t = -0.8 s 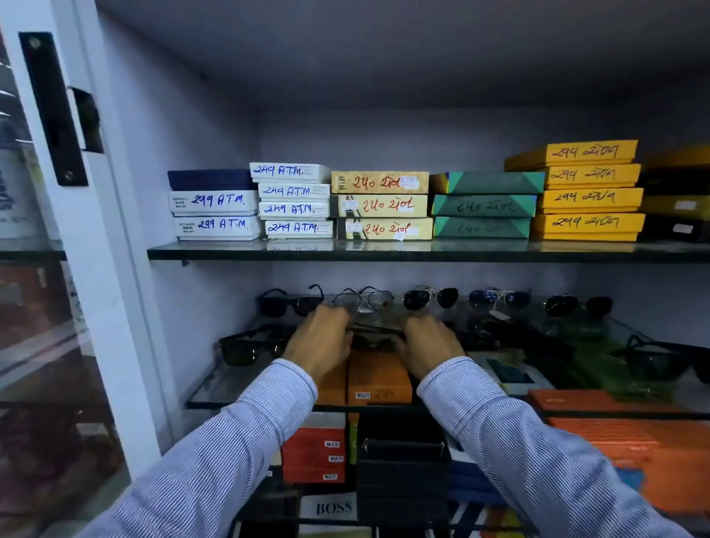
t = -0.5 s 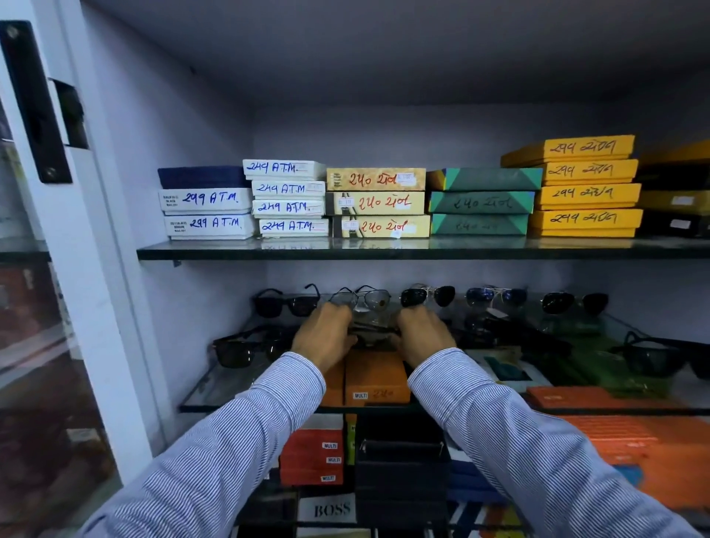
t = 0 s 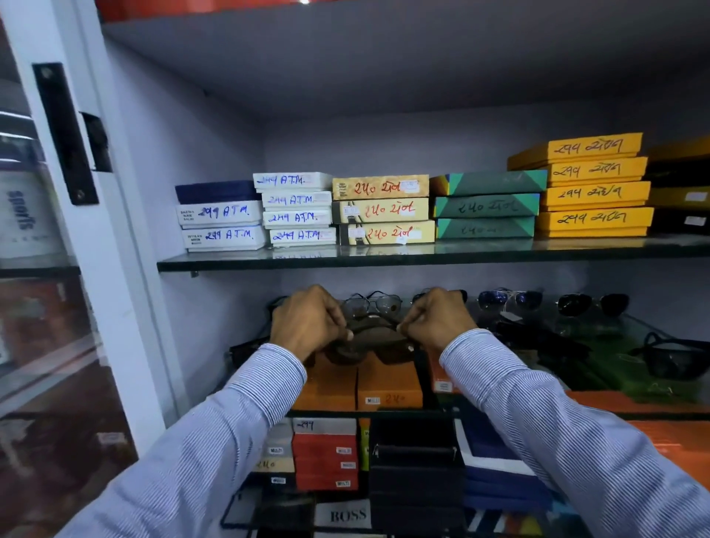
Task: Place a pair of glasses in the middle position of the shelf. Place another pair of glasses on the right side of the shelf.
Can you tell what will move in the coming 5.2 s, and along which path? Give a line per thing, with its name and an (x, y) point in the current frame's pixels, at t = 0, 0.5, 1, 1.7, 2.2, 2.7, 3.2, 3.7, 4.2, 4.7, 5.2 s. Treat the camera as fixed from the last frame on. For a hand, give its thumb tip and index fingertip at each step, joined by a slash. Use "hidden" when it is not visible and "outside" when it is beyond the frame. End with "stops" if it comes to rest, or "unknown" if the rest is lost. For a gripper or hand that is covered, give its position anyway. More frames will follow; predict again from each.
brown-lens sunglasses: (369, 349) (369, 360) (368, 361) (339, 360) stops
brown-tinted thin-frame sunglasses: hidden hidden hidden (475, 344) (543, 344) (526, 359) (506, 357) (507, 351) stops
black sunglasses: hidden hidden hidden hidden hidden hidden hidden (523, 332) (557, 329) (560, 344) (553, 360)
left hand: (351, 335)/(340, 328) (332, 330)/(328, 325) (334, 336)/(332, 333) (441, 329)/(433, 322) (489, 339)/(474, 325) (439, 335)/(441, 335) (437, 337)/(428, 331) (498, 322)/(486, 320) (556, 327)/(547, 323) (531, 324)/(523, 316) (529, 331)/(517, 324)
right hand: (404, 330)/(405, 328) (395, 328)/(414, 331) (404, 332)/(416, 339) (487, 342)/(483, 338) (523, 327)/(520, 324) (503, 335)/(506, 328) (505, 323)/(508, 327) (561, 336)/(549, 327) (596, 330)/(584, 319) (604, 320)/(605, 311) (606, 332)/(606, 327)

